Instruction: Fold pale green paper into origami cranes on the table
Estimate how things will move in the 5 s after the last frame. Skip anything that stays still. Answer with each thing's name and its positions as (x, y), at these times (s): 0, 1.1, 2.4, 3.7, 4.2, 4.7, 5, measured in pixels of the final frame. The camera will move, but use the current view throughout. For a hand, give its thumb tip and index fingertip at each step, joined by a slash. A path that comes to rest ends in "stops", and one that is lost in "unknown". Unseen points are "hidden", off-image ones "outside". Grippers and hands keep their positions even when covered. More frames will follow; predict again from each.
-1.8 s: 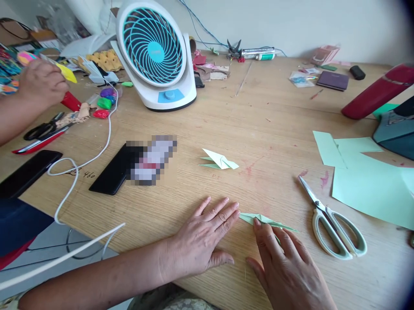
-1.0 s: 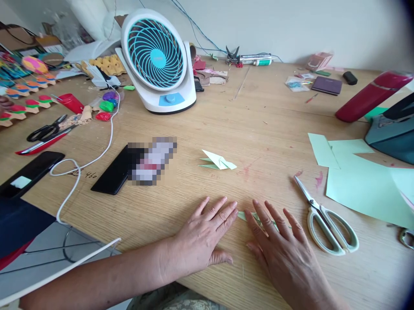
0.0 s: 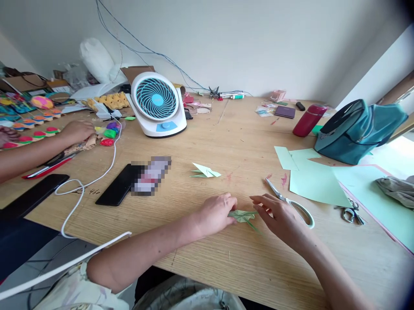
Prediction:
pale green origami crane: (243, 216) (238, 141) (238, 144) (243, 145) (244, 146) (245, 149) (245, 149)
white-handled scissors: (288, 201) (268, 188) (258, 201) stops
left hand: (237, 223)/(234, 214) (248, 150)/(240, 154) (248, 157)/(242, 161) (252, 150)/(244, 163) (248, 146)/(244, 160) (250, 149)/(245, 163) (250, 149)/(245, 164)
right hand: (257, 204)/(250, 202) (265, 191)/(266, 197) (254, 207)/(250, 218) stops

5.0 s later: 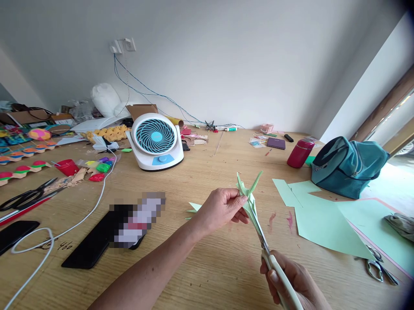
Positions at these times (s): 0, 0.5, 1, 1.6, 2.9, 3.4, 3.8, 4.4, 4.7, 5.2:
pale green origami crane: (249, 199) (250, 200) (252, 201) (246, 195) (248, 199) (256, 208) (268, 231) (274, 242) (274, 244) (269, 240)
white-handled scissors: (270, 257) (271, 257) (271, 256) (270, 256) (279, 238) (281, 240) (281, 231) stops
left hand: (254, 196)/(249, 210) (255, 198)/(251, 211) (255, 199)/(252, 212) (246, 191)/(245, 203) (252, 195)/(248, 207) (257, 205)/(253, 218) (272, 226)/(267, 240) (279, 237)/(275, 253) (289, 250)/(276, 254) (285, 242)/(274, 244)
right hand: (264, 269)/(260, 282) (265, 268)/(263, 284) (266, 267)/(262, 281) (263, 266)/(262, 280) (281, 245)/(284, 248) (281, 244)/(285, 246) (279, 242)/(276, 244) (279, 244)/(273, 256) (277, 250)/(278, 262) (275, 248)/(277, 261)

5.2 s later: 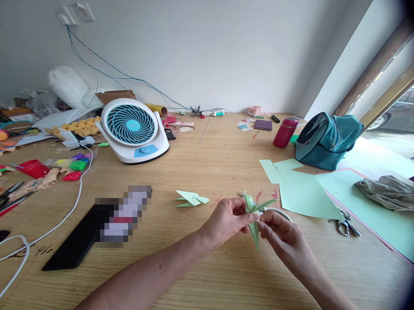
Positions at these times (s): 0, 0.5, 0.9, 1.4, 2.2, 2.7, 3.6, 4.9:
pale green origami crane: (252, 216) (255, 223) (258, 223) (262, 222) (264, 224) (262, 225) (260, 231) (250, 231)
left hand: (266, 217)/(257, 219) (271, 228)/(253, 231) (262, 231)/(257, 237) (260, 225)/(262, 230) (272, 225)/(261, 229) (269, 221)/(257, 226) (266, 226)/(250, 229) (245, 221)/(246, 231)
right hand: (258, 222)/(260, 234) (263, 222)/(260, 215) (261, 219)/(261, 224) (263, 217)/(263, 221) (259, 224)/(264, 228) (262, 223)/(262, 224) (258, 228)/(259, 228) (251, 229)/(253, 215)

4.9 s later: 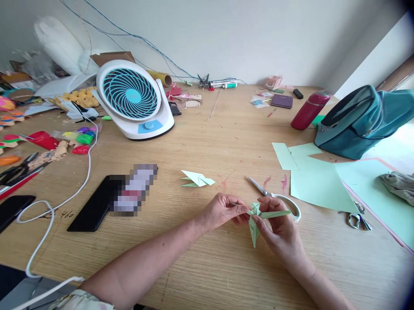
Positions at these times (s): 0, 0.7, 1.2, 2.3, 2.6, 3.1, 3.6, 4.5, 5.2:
pale green origami crane: (255, 217) (256, 217) (259, 215) (248, 212) (247, 214) (247, 217) (249, 215) (253, 213) (252, 211)
left hand: (251, 208)/(250, 215) (249, 202)/(252, 216) (249, 204)/(250, 203) (255, 210)/(245, 211) (256, 212)/(244, 212) (256, 210)/(245, 214) (260, 216)/(249, 215) stops
right hand: (256, 215)/(259, 202) (257, 215)/(260, 201) (258, 212)/(256, 210) (254, 217)/(254, 220) (250, 218)/(254, 222) (253, 215)/(255, 217) (253, 215)/(257, 212) (248, 217)/(255, 226) (249, 217)/(255, 226)

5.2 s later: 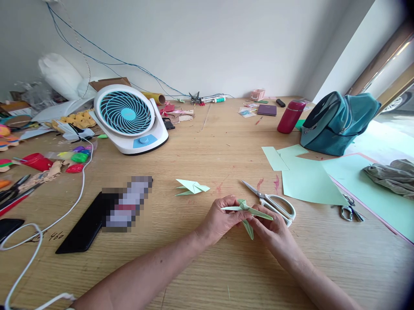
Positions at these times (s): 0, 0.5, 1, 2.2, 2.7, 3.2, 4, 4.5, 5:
pale green origami crane: (246, 212) (246, 214) (243, 214) (243, 218) (244, 221) (245, 220) (245, 218) (244, 215) (242, 215)
left hand: (256, 214)/(245, 216) (252, 206)/(244, 218) (252, 210)/(242, 215) (251, 207)/(243, 219) (254, 210)/(246, 220) (254, 210)/(247, 220) (256, 213)/(244, 221) stops
right hand: (243, 217)/(251, 227) (242, 216)/(248, 227) (241, 217)/(240, 225) (257, 208)/(257, 205) (252, 212)/(252, 209) (253, 211)/(256, 209) (256, 211)/(256, 213) (260, 212)/(256, 215) (261, 217)/(254, 217)

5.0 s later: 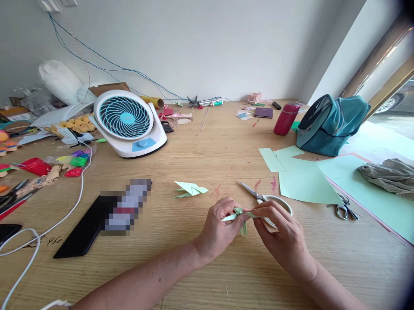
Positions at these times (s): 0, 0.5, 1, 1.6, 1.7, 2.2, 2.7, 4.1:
pale green origami crane: (239, 215) (239, 215) (237, 216) (236, 215) (236, 214) (235, 215) (233, 215) (236, 225)
left hand: (252, 215)/(249, 216) (252, 216)/(252, 216) (257, 218)/(253, 218) (257, 219)/(254, 218) (256, 217)/(253, 216) (255, 218)/(253, 217) (253, 216)/(249, 214) (254, 228)/(256, 225)
right hand: (258, 217)/(251, 217) (259, 219)/(254, 218) (260, 220)/(253, 219) (258, 218)/(252, 219) (259, 218)/(253, 218) (260, 219)/(252, 219) (260, 216)/(250, 216) (254, 220)/(257, 229)

